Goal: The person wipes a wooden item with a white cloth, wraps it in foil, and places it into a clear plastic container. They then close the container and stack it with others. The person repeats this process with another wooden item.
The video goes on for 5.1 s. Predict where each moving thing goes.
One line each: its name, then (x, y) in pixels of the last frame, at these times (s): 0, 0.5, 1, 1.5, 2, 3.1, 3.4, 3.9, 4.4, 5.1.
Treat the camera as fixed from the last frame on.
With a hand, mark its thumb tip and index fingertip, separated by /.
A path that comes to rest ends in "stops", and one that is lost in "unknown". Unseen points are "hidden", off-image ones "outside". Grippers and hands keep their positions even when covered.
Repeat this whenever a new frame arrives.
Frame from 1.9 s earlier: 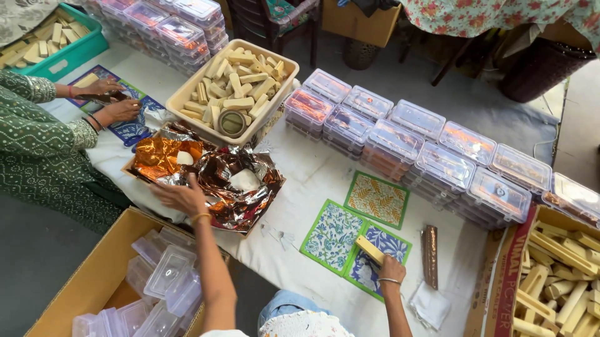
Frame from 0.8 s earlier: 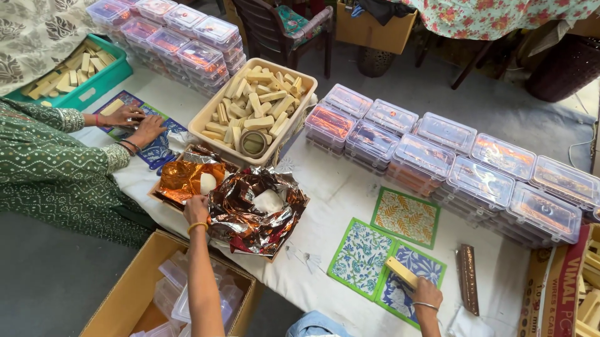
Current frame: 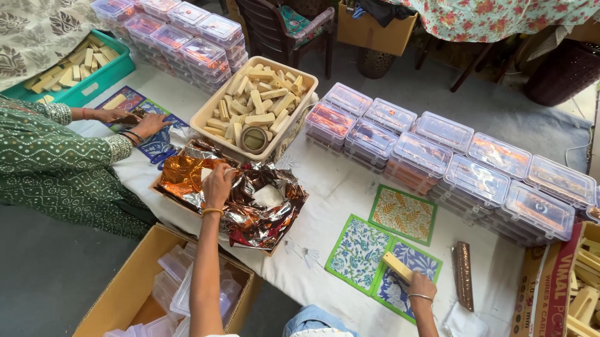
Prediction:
pale wooden block: (397, 267) (397, 267) (407, 278) (407, 278) (407, 278) (407, 278) (407, 278) (407, 278) (407, 278) (417, 276)
copper and silver foil sheet: hidden hidden hidden (232, 189) (205, 145) (364, 293) (376, 280) (371, 267) (367, 272) (362, 284)
left hand: (234, 171)/(229, 169) (230, 179)/(228, 178) (230, 184)/(227, 177) (217, 188)/(215, 180) (187, 186)/(189, 186) (364, 264)/(359, 242) (366, 273)/(362, 258) (359, 263)/(347, 260) (351, 268)/(345, 252) (372, 303)/(362, 256)
right hand: (413, 283)/(415, 279) (414, 282)/(415, 278) (281, 212)/(282, 198) (244, 210)/(251, 206) (255, 210)/(259, 198) (378, 279)/(389, 262) (400, 273)/(408, 262) (394, 267)/(398, 260) (390, 269)/(398, 264) (387, 280)/(407, 259)

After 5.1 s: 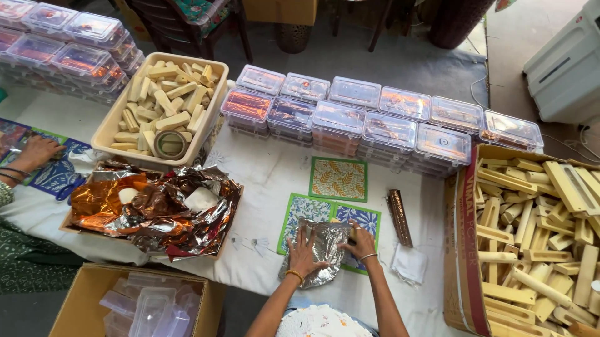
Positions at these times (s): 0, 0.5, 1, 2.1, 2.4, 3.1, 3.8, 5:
pale wooden block: (370, 229) (375, 227) (341, 224) (340, 219) (341, 216) (337, 216) (338, 222) (344, 229)
copper and silver foil sheet: (319, 253) (327, 246) (330, 249) (333, 244) (333, 244) (334, 245) (335, 248) (338, 251)
left hand: (331, 266)/(312, 227) (339, 255)/(322, 222) (348, 263)/(332, 232) (351, 267)/(346, 241) (351, 268)/(347, 241) (351, 268)/(348, 243) (348, 266)/(348, 242) (341, 229)/(345, 216)
right hand: (339, 242)/(352, 217) (370, 240)/(381, 230) (351, 234)/(353, 221) (352, 228)/(354, 217) (355, 225)/(355, 216) (348, 219)/(352, 206) (344, 231)/(348, 214) (350, 233)/(355, 221)

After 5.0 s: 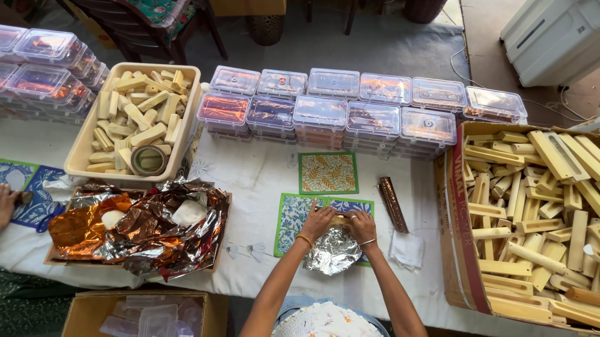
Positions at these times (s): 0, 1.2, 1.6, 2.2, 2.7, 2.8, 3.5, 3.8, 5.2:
left hand: (334, 222)/(336, 209) (326, 217)/(331, 213) (324, 215)/(327, 214) (322, 215)/(328, 212) (313, 223)/(299, 203) (312, 221)/(297, 203) (324, 228)/(328, 213) stops

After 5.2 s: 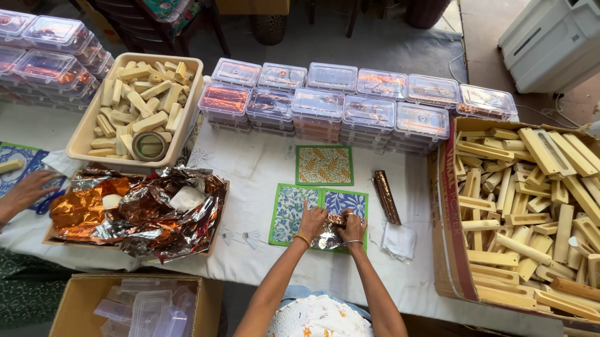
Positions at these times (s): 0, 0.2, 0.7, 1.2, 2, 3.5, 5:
copper and silver foil sheet: (329, 230) (330, 231) (327, 229) (327, 231) (326, 226) (333, 222) (348, 203)
left hand: (321, 224)/(326, 211) (320, 220)/(325, 213) (320, 226)/(309, 201) (321, 217)/(326, 212) (320, 229)/(316, 207) (320, 217)/(327, 212) (318, 236)/(312, 217)
right hand: (336, 228)/(343, 212) (334, 230)/(342, 209) (337, 224)/(339, 212) (337, 225)/(339, 213) (336, 227)/(340, 217) (341, 227)/(340, 213) (347, 219)/(353, 209)

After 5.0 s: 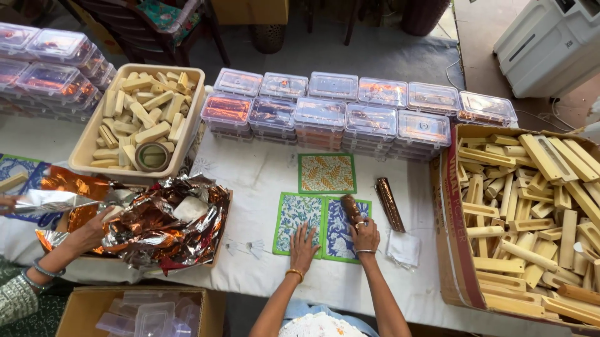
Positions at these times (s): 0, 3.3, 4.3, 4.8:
copper and silver foil sheet: (352, 212) (363, 206) stops
clear plastic container with hinged lid: hidden (390, 274) (331, 242) (328, 228)
left hand: (321, 244)/(315, 225) (279, 229)/(261, 212) (315, 225)/(341, 224) (311, 215)/(330, 211)
right hand: (351, 227)/(357, 217) (350, 295)/(368, 285) (350, 233)/(357, 222) (338, 243)/(341, 239)

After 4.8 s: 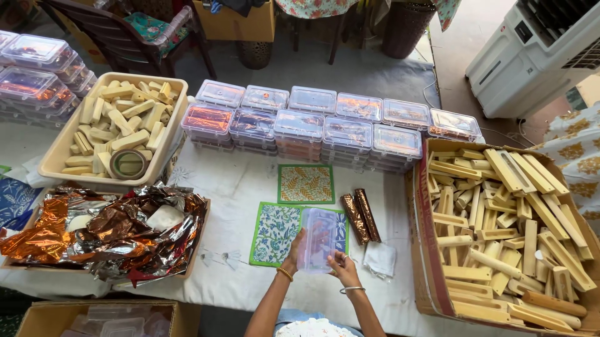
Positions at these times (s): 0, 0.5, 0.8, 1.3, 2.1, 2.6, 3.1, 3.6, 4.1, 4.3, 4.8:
copper and silver foil sheet: (353, 219) (353, 219) (353, 219) (353, 219) (353, 219) (353, 219) (352, 212) (352, 212) (326, 239) (315, 244) (311, 237)
clear plastic container with hinged lid: (321, 241) (327, 240) (334, 241) (324, 239) stops
left hand: (304, 228)/(322, 224) (307, 233)/(310, 229) (319, 245)/(318, 231) (294, 235)/(293, 231) (303, 238)/(293, 226) (305, 246)/(294, 229) (304, 243)/(290, 230) (303, 243)/(293, 229) (302, 248)/(295, 231) stops
right hand: (330, 255)/(332, 251) (352, 252)/(345, 245) (348, 249)/(328, 238) (337, 266)/(340, 253) (326, 262)/(330, 255) (347, 224)/(353, 219) (353, 224)/(365, 215) (353, 223)/(366, 216) (338, 245)/(338, 229) (331, 252)/(329, 236) (329, 242)/(324, 228)

